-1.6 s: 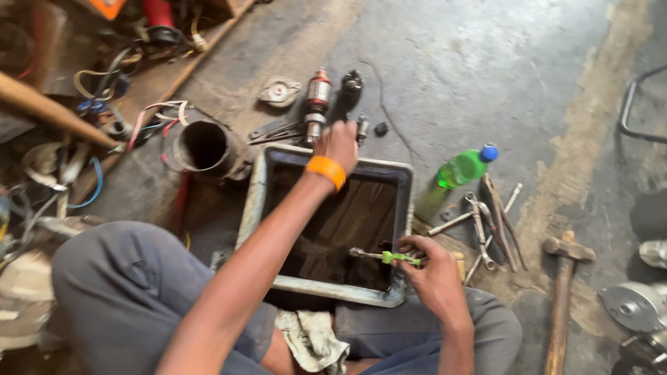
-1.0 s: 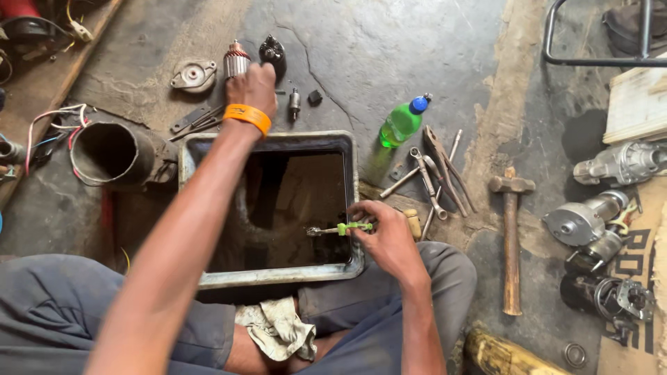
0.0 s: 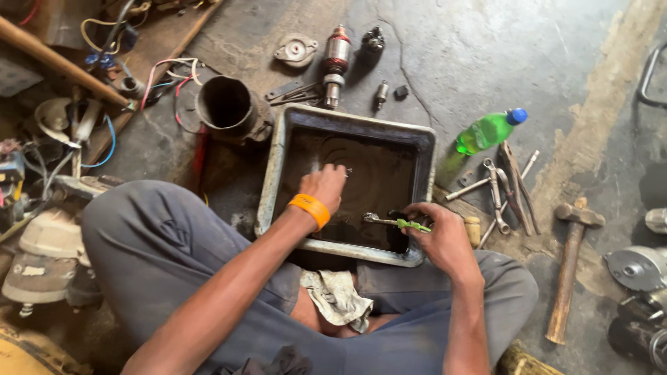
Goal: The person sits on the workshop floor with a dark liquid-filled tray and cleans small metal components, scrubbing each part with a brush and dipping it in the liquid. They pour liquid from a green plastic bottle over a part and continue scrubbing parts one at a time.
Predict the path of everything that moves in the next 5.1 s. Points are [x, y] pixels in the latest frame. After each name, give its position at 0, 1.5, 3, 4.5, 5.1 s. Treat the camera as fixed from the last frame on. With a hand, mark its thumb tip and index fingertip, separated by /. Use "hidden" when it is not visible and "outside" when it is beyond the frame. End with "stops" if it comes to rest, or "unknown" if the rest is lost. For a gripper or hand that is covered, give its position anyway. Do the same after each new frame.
green-handled toothbrush: [399, 223] [385, 189] [371, 196] [385, 192] [379, 194]
small black greasy metal part: [347, 172] [369, 175] [366, 175] [364, 183] [362, 179]
left hand: [338, 187]/[339, 176] [351, 183]/[355, 179] [351, 187]/[350, 176] [352, 183]/[353, 181] [354, 182]/[354, 179]
right hand: [406, 229]/[409, 211] [386, 206]/[383, 185] [377, 208]/[374, 189] [385, 208]/[380, 188] [383, 205]/[383, 190]

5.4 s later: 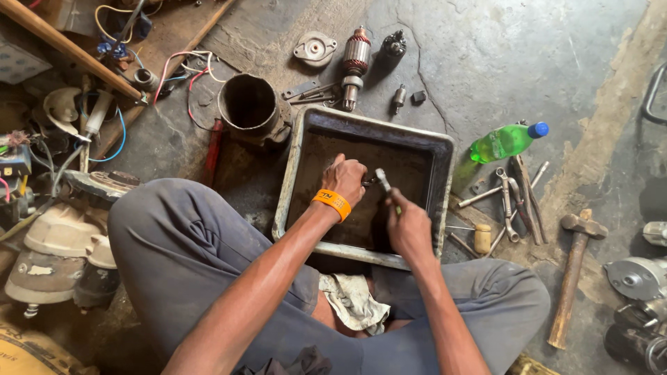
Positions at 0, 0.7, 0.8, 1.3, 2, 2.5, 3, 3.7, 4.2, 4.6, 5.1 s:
green-handled toothbrush: [390, 192] [387, 196] [387, 195] [376, 201] [397, 196] [382, 186] [367, 172] [364, 176] [366, 175] [382, 181] [396, 194]
small black greasy metal part: [369, 181] [370, 178] [369, 179] [357, 187] [383, 184] hidden hidden hidden hidden [366, 174] [371, 176]
left hand: [359, 184]/[359, 179] [357, 182]/[360, 179] [357, 183]/[359, 178] [357, 197]/[351, 176] [367, 184]/[365, 176] [367, 159]/[362, 148] [368, 153]/[364, 145] [359, 165]/[362, 156] [360, 169]/[365, 155] [356, 176]/[361, 160] [353, 172]/[355, 167]
right hand: [391, 205]/[390, 191] [390, 205]/[389, 191] [387, 205]/[387, 193] [379, 210]/[379, 201] [395, 202]/[398, 191] [365, 175]/[364, 154] [371, 167]/[370, 153] [365, 171]/[368, 163] [374, 169]/[377, 163] [375, 176]/[378, 171] [400, 202]/[402, 192]

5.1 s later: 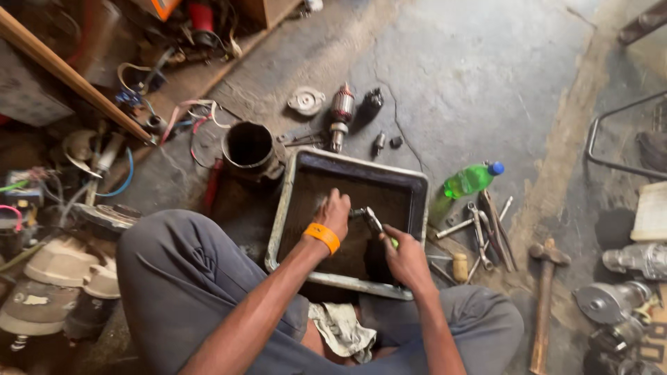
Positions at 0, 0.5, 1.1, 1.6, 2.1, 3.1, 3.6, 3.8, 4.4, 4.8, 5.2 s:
green-handled toothbrush: [381, 229] [381, 230] [368, 229] [363, 228] [365, 227] [388, 228] [386, 239] [388, 243] [372, 240] [379, 232] [367, 236]
small black greasy metal part: [357, 213] [355, 213] [354, 213] [354, 218] [353, 217] [358, 208] [360, 220] [365, 224] [358, 219] stops
left hand: [341, 209]/[343, 205] [344, 217]/[346, 205] [342, 212]/[345, 202] [342, 219]/[345, 197] [340, 217]/[343, 199] [336, 214]/[344, 208] [347, 216]/[354, 213] [349, 236]/[358, 223] [352, 235]/[349, 215] [347, 229]/[349, 212] [350, 224]/[345, 208]
right hand: [385, 237]/[387, 228] [382, 238]/[383, 220] [370, 237]/[369, 222] [367, 242]/[364, 227] [365, 241]/[366, 230] [389, 233]/[390, 222] [389, 247]/[389, 237] [389, 246]/[390, 237] [378, 248]/[376, 236] [381, 243]/[379, 231] [374, 245]/[370, 232]

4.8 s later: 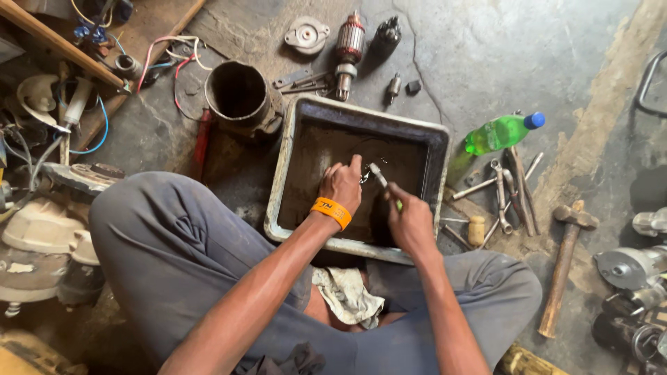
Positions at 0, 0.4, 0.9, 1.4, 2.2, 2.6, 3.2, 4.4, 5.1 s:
green-handled toothbrush: [388, 187] [375, 192] [377, 187] [386, 191] [382, 196] [383, 195] [384, 190] [387, 185] [378, 180]
small black greasy metal part: [366, 176] [363, 171] [356, 170] [351, 166] [329, 162] [349, 174] [363, 175] [362, 164] [359, 166]
left hand: [354, 183]/[356, 166] [356, 178]/[352, 161] [353, 178]/[347, 163] [346, 172]/[341, 164] [320, 158]/[331, 157] [330, 174]/[338, 163] [350, 177]/[353, 170] [360, 173]/[353, 170] [357, 170]/[350, 180]

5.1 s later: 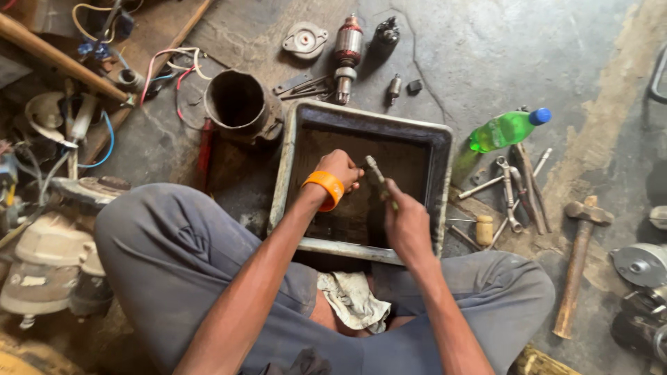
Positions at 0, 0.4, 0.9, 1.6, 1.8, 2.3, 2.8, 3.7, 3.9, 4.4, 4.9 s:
green-handled toothbrush: [382, 182] [387, 193] [398, 188] [394, 199] [391, 191] [400, 183] [396, 200] [382, 196] [379, 200] [385, 193] [406, 187]
small black greasy metal part: [363, 169] [363, 172] [377, 172] [368, 172] [371, 174] [372, 173] [369, 178] [365, 170] [367, 172] stops
left hand: [361, 172]/[355, 182] [364, 181]/[357, 172] [367, 184]/[365, 176] [360, 179]/[361, 172] [363, 180]/[365, 173] [363, 177]/[364, 170] [354, 181]/[356, 174] stops
right hand: [388, 201]/[387, 181] [391, 204]/[391, 190] [400, 200]/[401, 187] [399, 207]/[397, 193] [397, 204]/[396, 187] [405, 198]/[403, 181] [399, 206]/[401, 194] [386, 206]/[386, 189] [377, 204]/[378, 191] [388, 204]/[388, 190] [407, 194]/[408, 182]

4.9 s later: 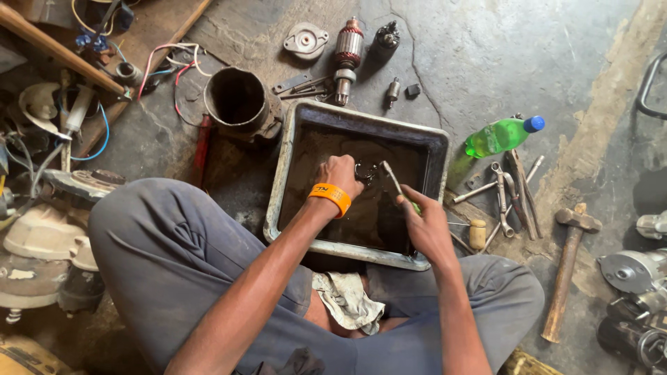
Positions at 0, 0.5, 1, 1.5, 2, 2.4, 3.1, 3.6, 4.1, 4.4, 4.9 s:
green-handled toothbrush: [400, 190] [392, 191] [381, 192] [389, 187] [386, 200] [388, 190] [379, 193] [383, 189] [386, 186] [390, 185] [397, 183]
small black greasy metal part: [365, 175] [366, 173] [363, 175] [365, 182] [358, 171] [366, 170] [366, 174] [366, 164] [369, 160] [370, 165] [376, 158]
left hand: [352, 181]/[348, 176] [352, 176]/[356, 183] [355, 172]/[358, 177] [352, 172]/[356, 174] [354, 174]/[350, 169] [359, 168]/[357, 175] [355, 175]/[357, 181] [355, 162]/[359, 170] [360, 159]/[365, 162] [360, 160]/[363, 169] [364, 156]/[367, 162]
right hand: [401, 197]/[403, 185] [394, 204]/[394, 188] [386, 204]/[385, 184] [393, 201]/[389, 189] [390, 211]/[392, 201] [389, 199]/[392, 186] [385, 200]/[373, 197] [387, 199]/[380, 189] [393, 195]/[380, 188] [394, 195]/[385, 185] [400, 193]/[402, 180]

